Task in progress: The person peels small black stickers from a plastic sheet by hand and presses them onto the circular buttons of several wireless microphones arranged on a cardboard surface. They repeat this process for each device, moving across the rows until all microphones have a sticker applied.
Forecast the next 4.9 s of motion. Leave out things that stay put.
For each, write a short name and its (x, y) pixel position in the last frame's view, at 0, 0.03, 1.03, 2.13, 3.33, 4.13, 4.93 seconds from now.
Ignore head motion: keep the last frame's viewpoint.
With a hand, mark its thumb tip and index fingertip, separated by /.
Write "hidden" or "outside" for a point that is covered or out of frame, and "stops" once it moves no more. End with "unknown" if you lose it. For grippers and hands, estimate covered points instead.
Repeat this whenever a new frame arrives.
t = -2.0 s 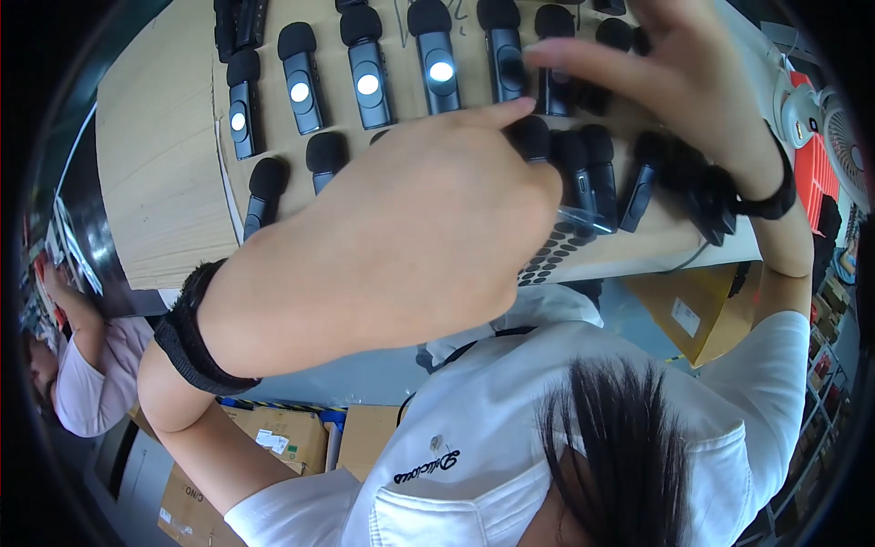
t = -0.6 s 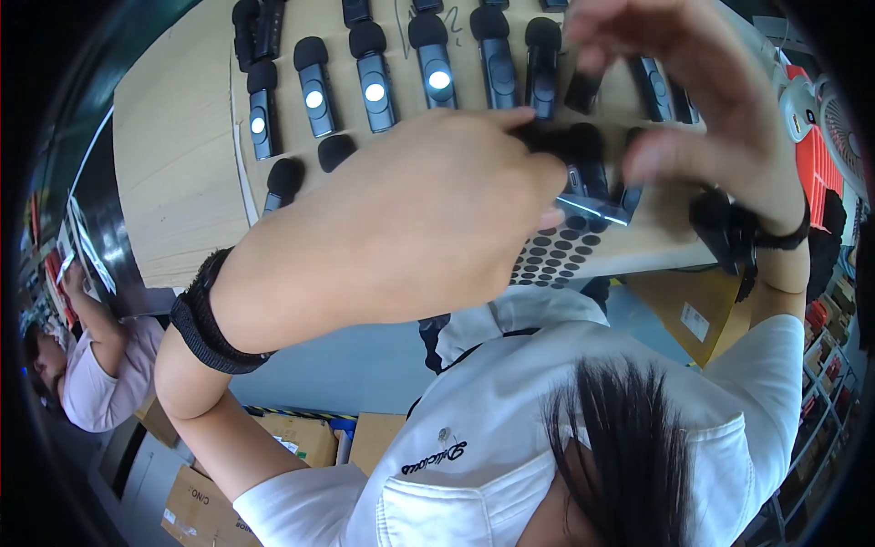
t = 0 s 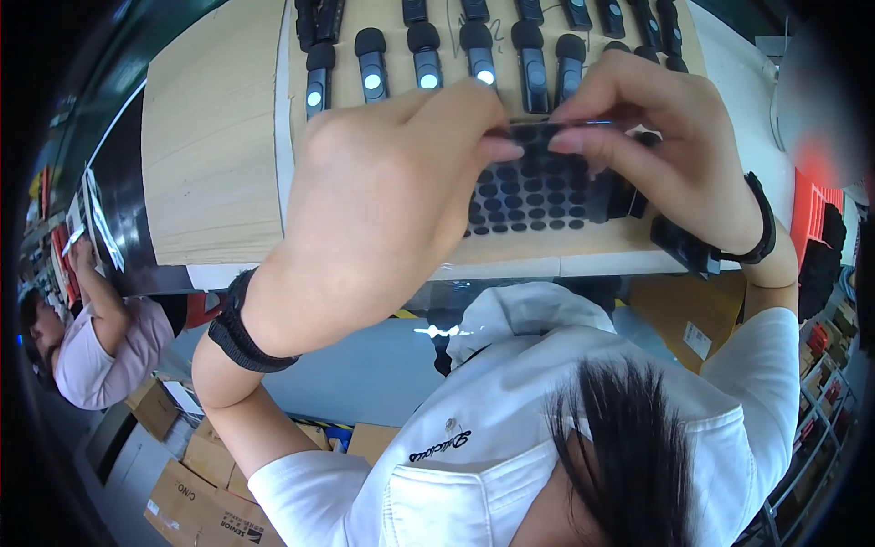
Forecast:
clear plastic sheet of black dot stickers: (526, 198) (525, 199) (509, 208) (497, 226) (521, 228) (483, 227) (436, 238)
left hand: (478, 150)/(476, 124) (477, 149)/(476, 130) (465, 162)/(455, 154) (482, 186)/(459, 196) (497, 195)/(481, 200) (461, 199)/(426, 188) (426, 195)/(397, 202)
right hand: (577, 148)/(563, 115) (574, 151)/(559, 118) (555, 141)/(550, 106) (453, 77)/(448, 22) (504, 85)/(502, 73) (495, 177)/(495, 149) (397, 76)/(405, 69)

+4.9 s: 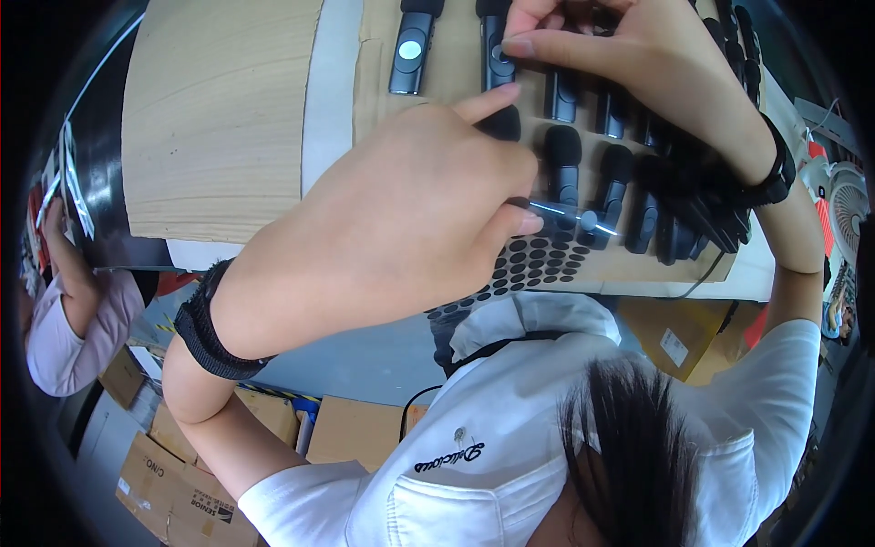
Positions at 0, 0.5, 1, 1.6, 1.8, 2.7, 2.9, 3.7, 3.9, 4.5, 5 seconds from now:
clear plastic sheet of black dot stickers: (536, 263) (537, 262) (534, 236) (509, 279) (497, 301) (482, 267) (476, 265) (474, 268) (472, 281) (495, 167) (516, 161)
left hand: (525, 207)/(496, 211) (534, 207)/(501, 212) (507, 208)/(484, 163) (459, 233)/(444, 215) (461, 246)/(429, 231) (460, 232)/(436, 221) (454, 227)/(431, 214) (451, 226)/(431, 217) (449, 242)/(426, 233) (459, 92)/(443, 85) (505, 100)/(484, 84)
right hand: (516, 56)/(525, 50) (528, 54)/(532, 40) (585, 198)/(584, 151) (559, 221)/(559, 202) (548, 223)/(546, 206) (453, 27)/outside (441, 39)/outside (438, 48)/outside outside outside (560, 4)/outside

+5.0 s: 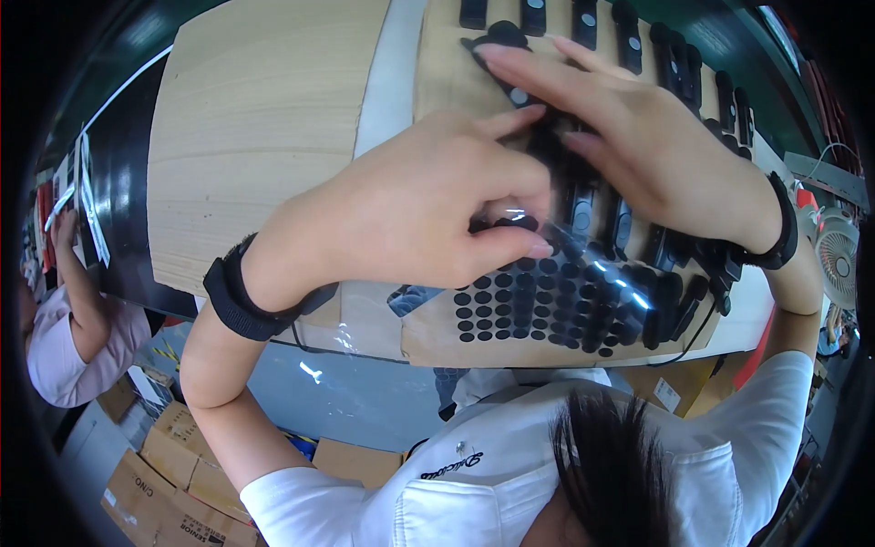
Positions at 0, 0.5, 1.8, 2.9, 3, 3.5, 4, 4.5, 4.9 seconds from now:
clear plastic sheet of black dot stickers: (540, 298) (549, 291) (554, 290) (574, 346) (575, 347) (572, 294) stops
black wireless microphone: (498, 75) (500, 69) (503, 73) (503, 73) (503, 73) (499, 64) (484, 65) stops
black wireless microphone: (517, 71) (526, 64) (531, 66) (531, 66) (531, 66) (534, 66) (542, 59) stops
left hand: (535, 244)/(520, 229) (544, 229)/(528, 213) (551, 226)/(539, 218) (523, 277)/(533, 274) (529, 289)/(538, 284) (560, 206)/(541, 201) (572, 207)/(546, 202) stops
right hand: (584, 130)/(492, 55) (540, 80)/(532, 67) (581, 90)/(567, 53) (619, 284)/(627, 258) (624, 288)/(634, 268) (554, 65)/(489, 5) (590, 92)/(541, 33) (568, 77)/(563, 72) (568, 80)/(567, 77)

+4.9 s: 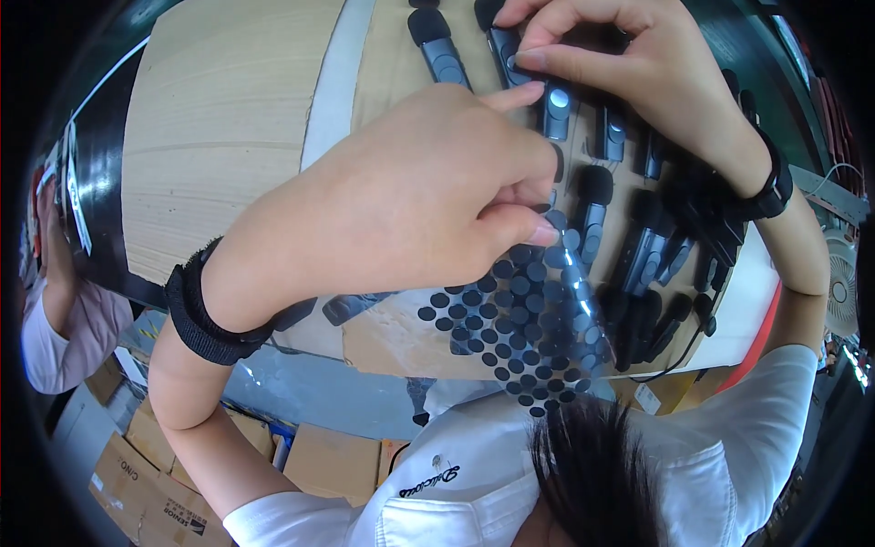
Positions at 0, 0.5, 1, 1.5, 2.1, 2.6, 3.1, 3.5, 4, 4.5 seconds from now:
clear plastic sheet of black dot stickers: (517, 317) (521, 316) (530, 317) (530, 341) (527, 341) (586, 297) (589, 349) (605, 357) (624, 335) (620, 349)
black wireless microphone: (505, 45) (474, 61) stops
left hand: (533, 220)/(507, 209) (532, 216)/(508, 201) (539, 218)/(511, 205) (557, 251)/(536, 238) (556, 256)/(530, 234) (554, 223)/(573, 177) (574, 221)/(569, 223) (624, 224)/(602, 218) (623, 227)/(607, 225) (620, 224)/(600, 220)
right hand: (539, 66)/(539, 62) (590, 150)/(585, 126) (580, 244)/(589, 220) (573, 102)/(585, 98) (560, 91)/(568, 65) (597, 274)/(617, 227) (640, 258)/(656, 232) (645, 262)/(664, 229) (648, 264)/(660, 235) (672, 258)/(686, 252)

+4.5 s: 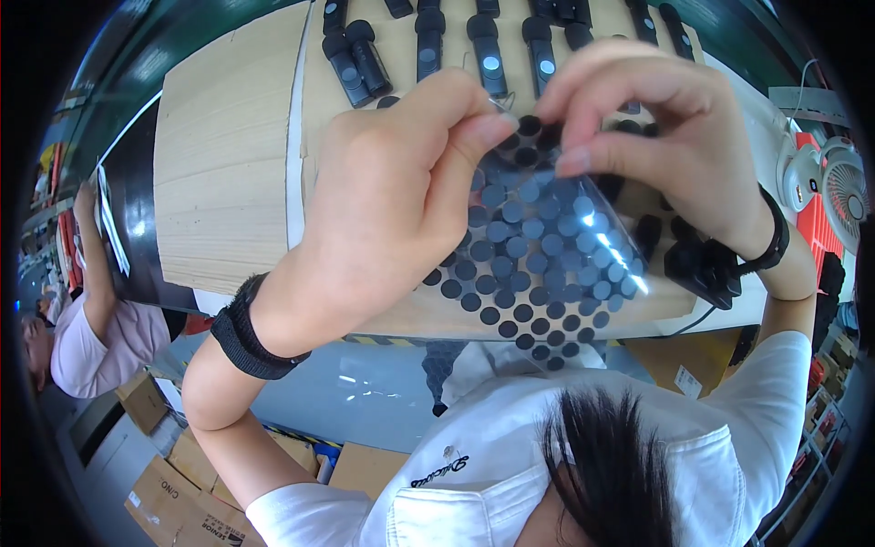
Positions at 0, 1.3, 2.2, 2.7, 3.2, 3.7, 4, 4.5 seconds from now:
clear plastic sheet of black dot stickers: (536, 253) (522, 265) (509, 273) (528, 284) (517, 280) (518, 278) (518, 276) (533, 247)
left hand: (484, 127)/(473, 133) (515, 141)/(503, 150) (533, 149)/(507, 161) (571, 170)/(550, 172) (558, 166)/(530, 170) (557, 163)/(530, 166) (558, 161)/(531, 163) (490, 121)/(480, 131)
right hand: (563, 147)/(567, 131) (529, 56)/outside (490, 59)/(493, 9) (542, 61)/(548, 51) (544, 71)/(551, 61) (541, 70)/(548, 65) (536, 43)/(524, 8) (580, 238)/(553, 157)

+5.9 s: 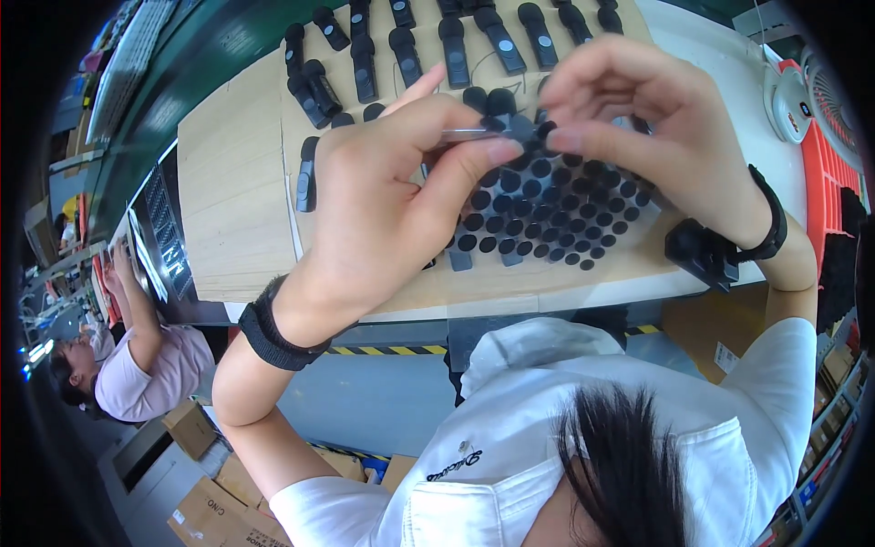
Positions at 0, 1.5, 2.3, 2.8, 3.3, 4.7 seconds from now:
clear plastic sheet of black dot stickers: (547, 205) (572, 198) (566, 195) (593, 194) (593, 191) (637, 190)
left hand: (475, 140)/(479, 144) (548, 152)/(524, 148) (554, 147)/(530, 148) (584, 144)/(561, 137) (582, 149)/(559, 137) (608, 144)/(601, 139)
right hand: (562, 142)/(558, 118) (542, 42)/outside (525, 61)/(504, 13) (566, 51)/(565, 42) (566, 56)/(566, 50) (645, 140)/(649, 117)

